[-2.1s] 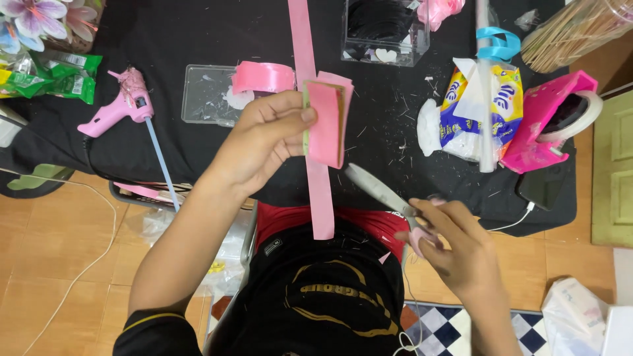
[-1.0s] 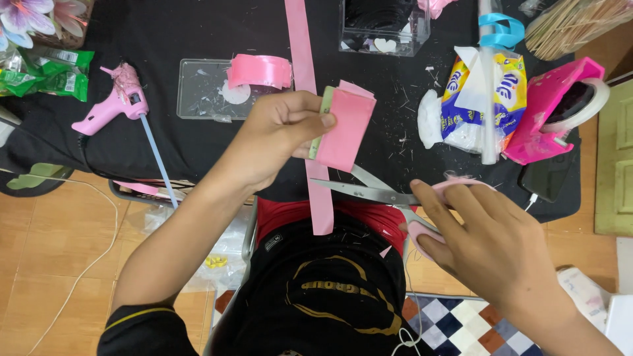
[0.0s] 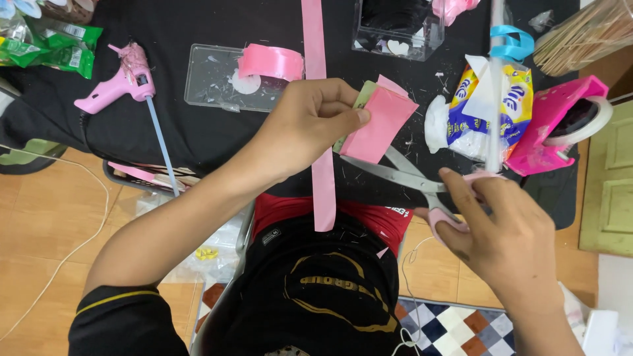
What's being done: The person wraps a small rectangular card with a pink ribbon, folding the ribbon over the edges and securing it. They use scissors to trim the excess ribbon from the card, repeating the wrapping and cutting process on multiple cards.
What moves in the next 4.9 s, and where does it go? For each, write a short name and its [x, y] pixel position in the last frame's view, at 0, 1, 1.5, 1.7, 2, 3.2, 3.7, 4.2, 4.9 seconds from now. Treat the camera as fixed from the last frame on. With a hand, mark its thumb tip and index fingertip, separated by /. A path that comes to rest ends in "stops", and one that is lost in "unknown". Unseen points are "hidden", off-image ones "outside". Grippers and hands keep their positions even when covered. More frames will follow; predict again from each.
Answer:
pink-handled scissors: [427, 186] [426, 196] [432, 196] [437, 197] [432, 193] [428, 187] [423, 166] [437, 164] [437, 164]
yellow-green card: [362, 107] [366, 115] [368, 111] [371, 108] [374, 103] [380, 107] [340, 63] [354, 119] [350, 109]
bundle of short pink ribbon pieces: [380, 126] [380, 136] [384, 133] [385, 132] [389, 126] [392, 137] [359, 74] [364, 134] [364, 127]
bundle of short pink ribbon pieces: [393, 85] hidden hidden hidden hidden hidden hidden hidden [356, 92]
left hand: [368, 114]/[355, 129] [372, 121]/[362, 132] [373, 116]/[361, 129] [374, 116]/[364, 130] [377, 109]/[364, 124] [380, 120]/[367, 134] [344, 64]/[337, 77] [348, 130]/[352, 123] [347, 120]/[347, 119]
right hand: [433, 203]/[444, 178] [430, 213]/[439, 186] [439, 214]/[445, 183] [449, 210]/[450, 182] [434, 214]/[447, 182] [430, 201]/[436, 174] [428, 185]/[436, 164] [362, 131]/[374, 121] [366, 118]/[371, 119]

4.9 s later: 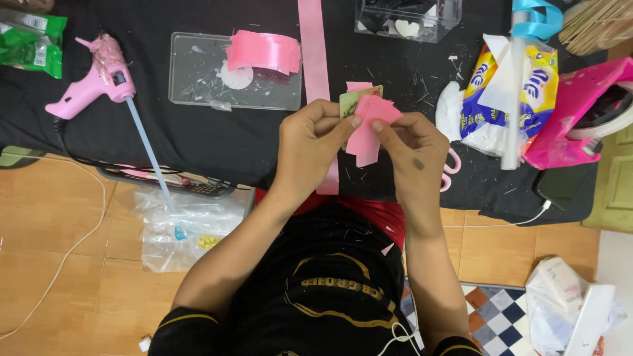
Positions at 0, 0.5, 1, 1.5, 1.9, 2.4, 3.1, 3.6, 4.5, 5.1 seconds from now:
yellow-green card: [353, 109] [330, 108] [158, 84] [195, 101] [302, 131] [55, 83] [153, 94] [273, 120] [370, 155] [368, 184]
long pink ribbon strip: [315, 64] [315, 64] [315, 64] [315, 64] [315, 64] [315, 64] [315, 64] [315, 64] [334, 63] [320, 45]
bundle of short pink ribbon pieces: [370, 129] [356, 120] [267, 19] [229, 51] [251, 49] hidden hidden hidden hidden hidden
bundle of short pink ribbon pieces: [359, 86] [342, 82] [138, 51] [202, 67] [329, 107] [248, 55] [263, 53] stops
left hand: [351, 122]/[350, 119] [330, 116]/[333, 114] [150, 85]/[159, 90] [190, 102]/[191, 91] [294, 123]/[304, 106] [38, 94]/[35, 64] [136, 90]/[138, 63] [264, 115]/[266, 95] [375, 167]/[384, 177] [376, 166]/[374, 200]
right hand: [372, 120]/[378, 120] [355, 112]/[362, 111] [293, 28]/[284, 23] [249, 50]/[247, 50] [318, 119]/[305, 119] [243, 45]/[247, 48] [295, 79]/[284, 33] [342, 190]/[325, 190] [357, 169]/[364, 193] [383, 171]/[389, 154]

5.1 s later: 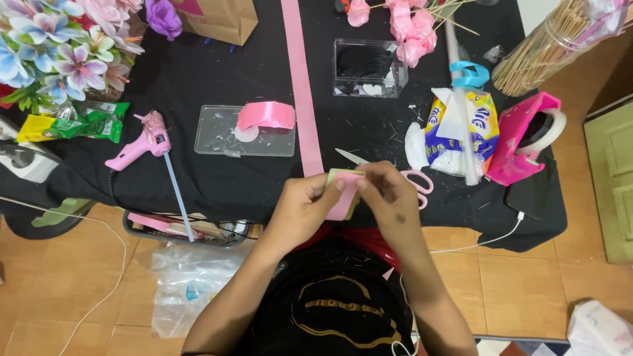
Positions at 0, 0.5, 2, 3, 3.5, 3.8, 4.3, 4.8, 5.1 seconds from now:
pink-handled scissors: [408, 179] [408, 179] [394, 186] [363, 212] [362, 210] [360, 209] [359, 209] [357, 211] [365, 201]
yellow-green card: [342, 193] [346, 188] [307, 171] [315, 187] stops
long pink ribbon strip: [304, 104] [304, 105] [286, 100] [285, 112] stops
left hand: [345, 175]/[346, 202] [346, 185]/[346, 203] [310, 169]/[315, 162] [324, 177]/[329, 170] [324, 178]/[328, 172] [324, 178]/[329, 175] [325, 179]/[330, 177] [324, 178]/[326, 174] [322, 175]/[327, 171]
right hand: [354, 183]/[358, 171] [354, 175]/[352, 173] [412, 209]/[399, 179] [362, 251]/[364, 206] [364, 248]/[367, 206] [364, 249]/[368, 208] [363, 247]/[368, 210] [363, 247]/[367, 211] [365, 235]/[375, 202]

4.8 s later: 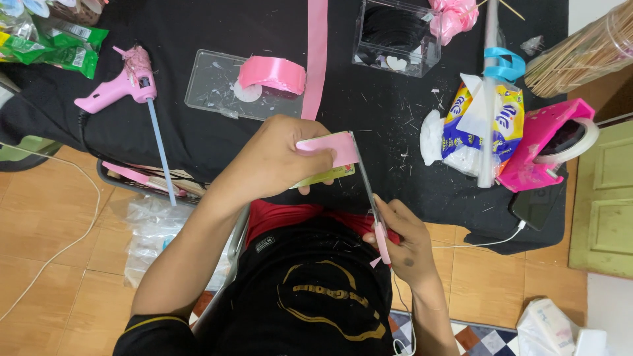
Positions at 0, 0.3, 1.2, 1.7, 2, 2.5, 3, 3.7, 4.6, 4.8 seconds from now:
pink-handled scissors: [372, 201] [385, 193] [401, 111] stops
yellow-green card: [323, 168] [325, 165] [364, 164] [368, 157] [366, 162] [367, 172] [368, 174] [395, 159] [389, 146] [389, 144]
long pink ribbon strip: [315, 74] [314, 75] [330, 76] [324, 63] [323, 65] [332, 69] [331, 72] [326, 71] [332, 67] [333, 67]
left hand: [341, 159]/[342, 153] [340, 155]/[345, 150] [372, 174]/[379, 159] [368, 177]/[370, 184] [365, 182]/[364, 190] [364, 193]/[363, 199] [365, 198]/[366, 200] [357, 187]/[362, 167] [363, 180]/[372, 169] [359, 172]/[369, 163]
right hand: [364, 235]/[375, 198] [369, 223]/[385, 189] [391, 156]/[381, 153] [408, 140]/[394, 141] [398, 133]/[398, 126] [406, 161]/[386, 143] [408, 171]/[394, 164] [396, 175]/[387, 163] [387, 172]/[370, 173] [385, 169]/[371, 169]

